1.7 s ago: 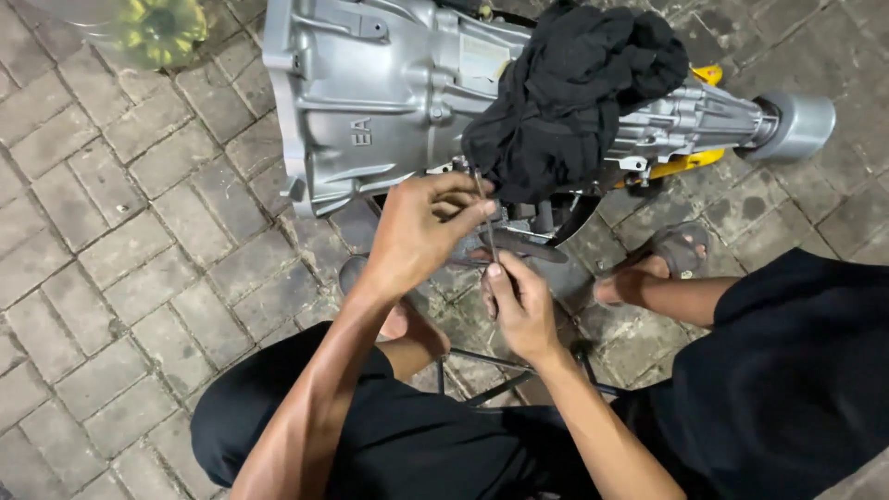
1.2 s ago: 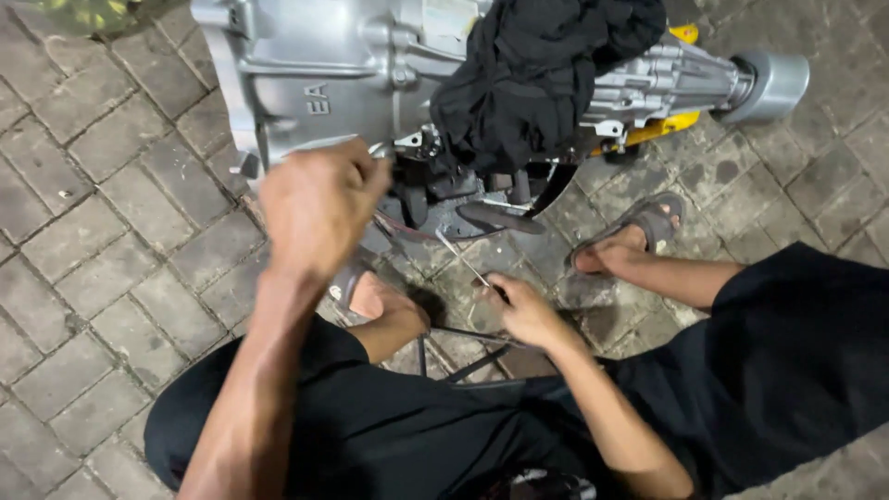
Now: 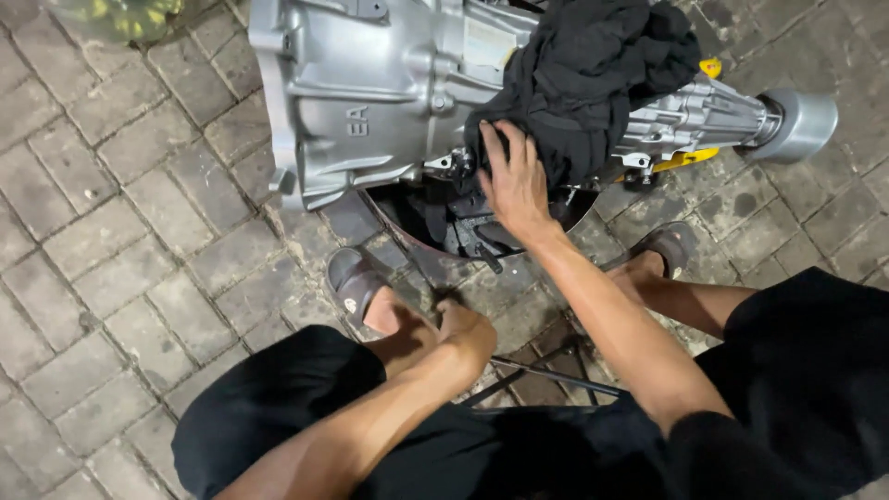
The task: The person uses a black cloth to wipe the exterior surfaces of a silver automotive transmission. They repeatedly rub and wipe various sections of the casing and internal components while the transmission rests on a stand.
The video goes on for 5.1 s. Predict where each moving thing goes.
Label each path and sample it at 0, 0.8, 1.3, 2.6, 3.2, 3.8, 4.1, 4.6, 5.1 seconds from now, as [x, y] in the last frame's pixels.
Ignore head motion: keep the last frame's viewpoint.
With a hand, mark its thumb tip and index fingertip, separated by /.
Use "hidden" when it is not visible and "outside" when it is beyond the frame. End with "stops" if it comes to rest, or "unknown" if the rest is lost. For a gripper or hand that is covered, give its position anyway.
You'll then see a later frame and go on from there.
black cloth: [583, 83] [550, 98] [533, 76] [534, 97] [538, 101] [537, 100] [546, 96] [538, 108] [519, 112]
left hand: [477, 342]/[473, 338] [513, 338]/[501, 335] [498, 347]/[489, 345] [496, 342]/[483, 343] [503, 345]/[494, 350] [511, 347]/[495, 354] [486, 343]/[478, 350] [496, 352]/[487, 357] [489, 353]/[482, 362]
right hand: [486, 165]/[483, 122] [475, 176]/[449, 168] [443, 188]/[433, 183] [482, 182]/[464, 164] [491, 185]/[460, 156] [485, 200]/[457, 156] [480, 200]/[462, 148] [471, 205]/[455, 157] [450, 213]/[452, 147]

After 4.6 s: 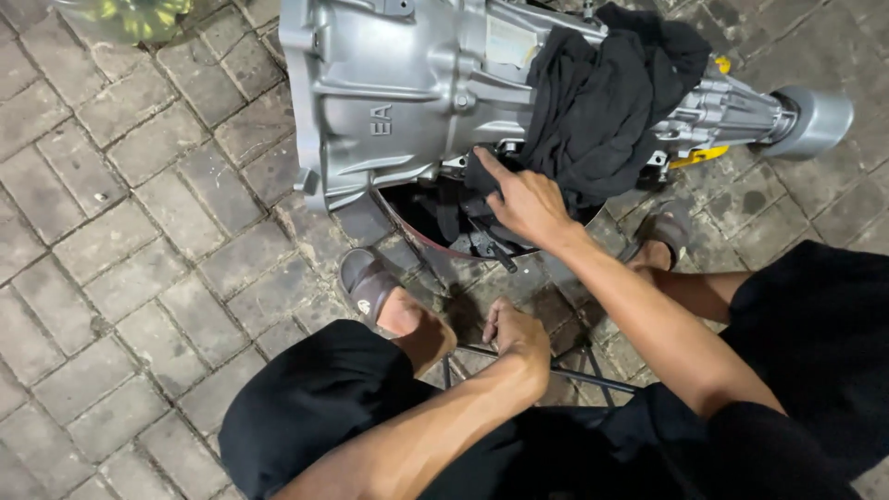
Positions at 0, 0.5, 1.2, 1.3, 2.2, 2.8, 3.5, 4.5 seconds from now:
black cloth: [604, 104] [593, 116] [601, 121] [599, 126] [602, 122] [600, 139] [588, 140] [599, 167]
right hand: [496, 204]/[481, 155] [473, 212]/[477, 145] [502, 203]/[486, 142] [497, 198]/[479, 142] [498, 203]/[464, 162] [470, 180]/[471, 161] [469, 210]/[480, 178] [497, 194]/[502, 192]

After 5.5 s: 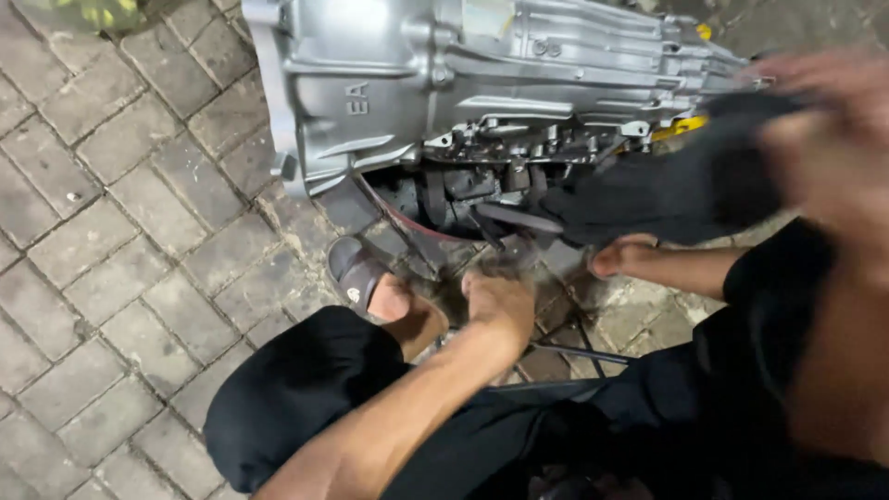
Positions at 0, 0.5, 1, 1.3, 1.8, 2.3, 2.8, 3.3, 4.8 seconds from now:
black cloth: [742, 213] [877, 274] [669, 50] [555, 35] [549, 60] [538, 57] [546, 61] [581, 30] outside
left hand: [518, 314]/[517, 296] [784, 252]/[790, 221] [511, 16]/outside [404, 74]/[421, 35] [415, 169]/[420, 158] [424, 223]/[415, 222] [428, 221]/[413, 224] [553, 124]/[602, 72] [544, 125]/[576, 96]

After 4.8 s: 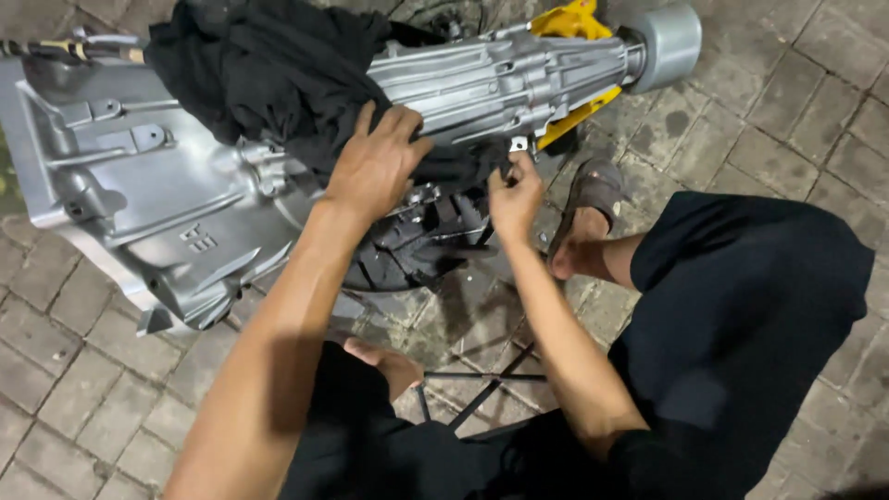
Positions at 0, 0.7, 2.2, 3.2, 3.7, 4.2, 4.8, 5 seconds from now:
left hand: [404, 182]/[422, 146] [432, 191]/[442, 160] [420, 205]/[423, 180] [412, 216]/[416, 194] stops
right hand: [490, 169]/[497, 153] [511, 144]/[528, 132] [455, 196]/[472, 159] [451, 205]/[457, 166] [464, 195]/[479, 152] [448, 201]/[457, 155] [444, 202]/[465, 153] [483, 180]/[520, 140]

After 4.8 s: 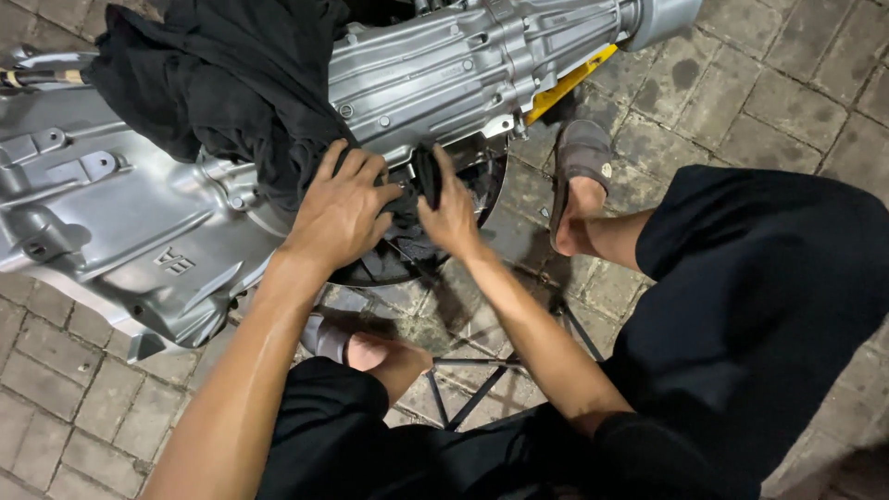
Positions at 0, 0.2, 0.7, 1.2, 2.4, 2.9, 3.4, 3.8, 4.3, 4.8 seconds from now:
left hand: [392, 214]/[396, 196] [394, 212]/[398, 194] [392, 212]/[396, 197] [388, 217]/[392, 203] [399, 212]/[408, 191] [406, 208]/[411, 190] [401, 209]/[408, 189] [366, 228]/[374, 213] [368, 237]/[381, 212] [367, 231]/[372, 217]
right hand: [428, 196]/[443, 142] [465, 170]/[501, 123] [456, 188]/[474, 140] [444, 194]/[456, 145] [442, 199]/[466, 143] [464, 176]/[506, 119] [464, 177]/[505, 122] [432, 223]/[456, 170] [413, 194]/[450, 156] [398, 210]/[428, 165]

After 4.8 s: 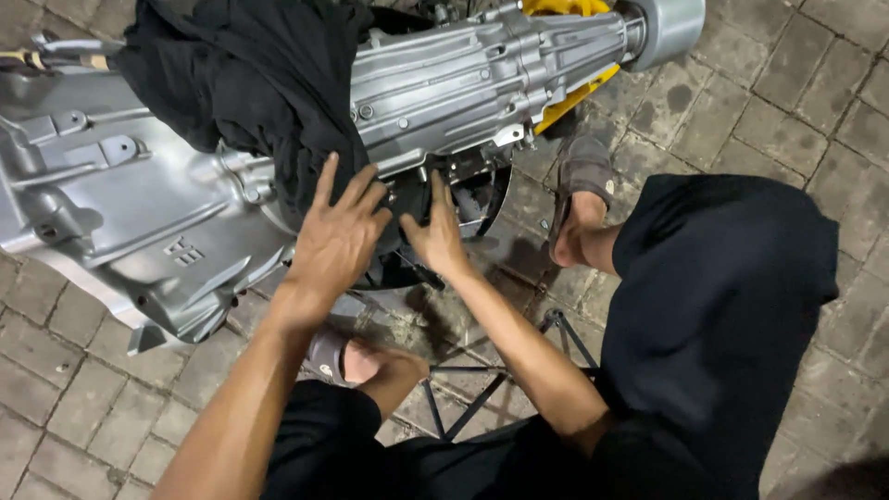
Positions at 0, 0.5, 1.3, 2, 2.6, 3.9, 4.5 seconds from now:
black cloth: [264, 83] [262, 98] [281, 115] [272, 185] [284, 155] [293, 148] [283, 162]
left hand: [377, 234]/[382, 221] [351, 254]/[362, 241] [347, 264]/[353, 256] [208, 224]/[199, 240] [267, 227]/[260, 187] [339, 282]/[354, 241] [297, 245]/[305, 258]
right hand: [404, 217]/[435, 174] [434, 226]/[458, 201] [380, 238]/[402, 189] [371, 254]/[372, 246] [444, 230]/[436, 225] [415, 185]/[411, 198] [372, 195]/[367, 213]

